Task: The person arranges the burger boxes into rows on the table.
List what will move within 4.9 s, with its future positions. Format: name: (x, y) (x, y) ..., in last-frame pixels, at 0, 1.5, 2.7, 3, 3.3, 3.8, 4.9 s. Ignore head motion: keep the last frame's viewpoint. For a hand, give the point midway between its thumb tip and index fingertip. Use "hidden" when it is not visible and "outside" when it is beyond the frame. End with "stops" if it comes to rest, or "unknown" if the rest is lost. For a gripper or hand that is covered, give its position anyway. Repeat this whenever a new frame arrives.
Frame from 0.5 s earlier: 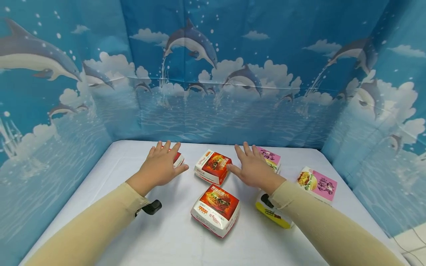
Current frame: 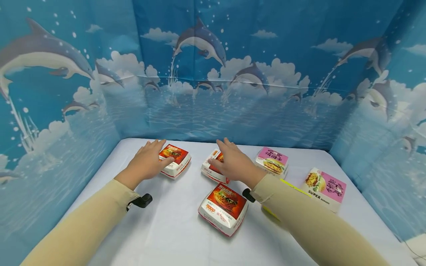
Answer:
left hand: (176, 150) (170, 157) stops
right hand: (220, 151) (182, 163) stops

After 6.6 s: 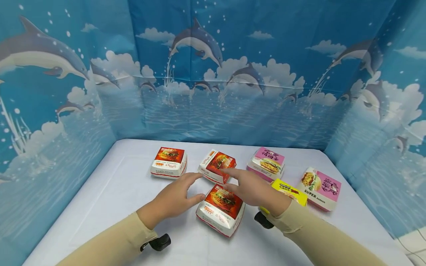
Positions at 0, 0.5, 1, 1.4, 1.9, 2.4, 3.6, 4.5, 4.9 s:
red and white burger box: (221, 208) (221, 208) (222, 209) (222, 209) (222, 209) (222, 210) (208, 205) (190, 201) (183, 201)
left hand: (211, 185) (223, 200) (222, 201) (222, 201) (223, 201) (223, 201) (208, 196) (192, 194) (186, 193)
right hand: (227, 180) (233, 198) (232, 200) (232, 200) (232, 200) (233, 201) (218, 196) (202, 191) (195, 190)

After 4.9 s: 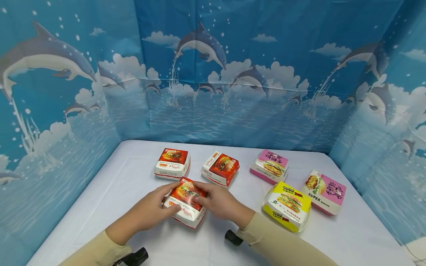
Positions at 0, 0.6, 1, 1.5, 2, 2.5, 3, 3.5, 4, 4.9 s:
red and white burger box: (186, 201) (175, 201) (170, 201) (166, 201) (163, 200) (162, 199) stops
left hand: (189, 194) (177, 193) (172, 193) (168, 194) (166, 193) (163, 193) stops
right hand: (198, 191) (186, 191) (181, 191) (181, 192) (179, 200) (178, 198) stops

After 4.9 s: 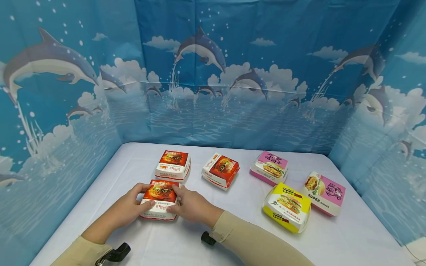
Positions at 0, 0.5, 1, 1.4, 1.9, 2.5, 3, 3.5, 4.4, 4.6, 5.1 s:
left hand: (161, 195) (161, 195) (160, 194) (161, 193) (160, 193) (160, 191) (173, 179) (194, 170) (218, 160) (220, 160) (223, 163)

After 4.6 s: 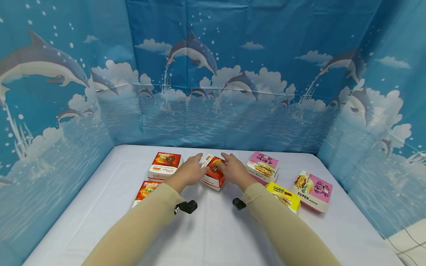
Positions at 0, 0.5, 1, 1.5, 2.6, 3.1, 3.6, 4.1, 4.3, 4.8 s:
right hand: (226, 159) (225, 162) (225, 164) (225, 164) (225, 164) (226, 167) stops

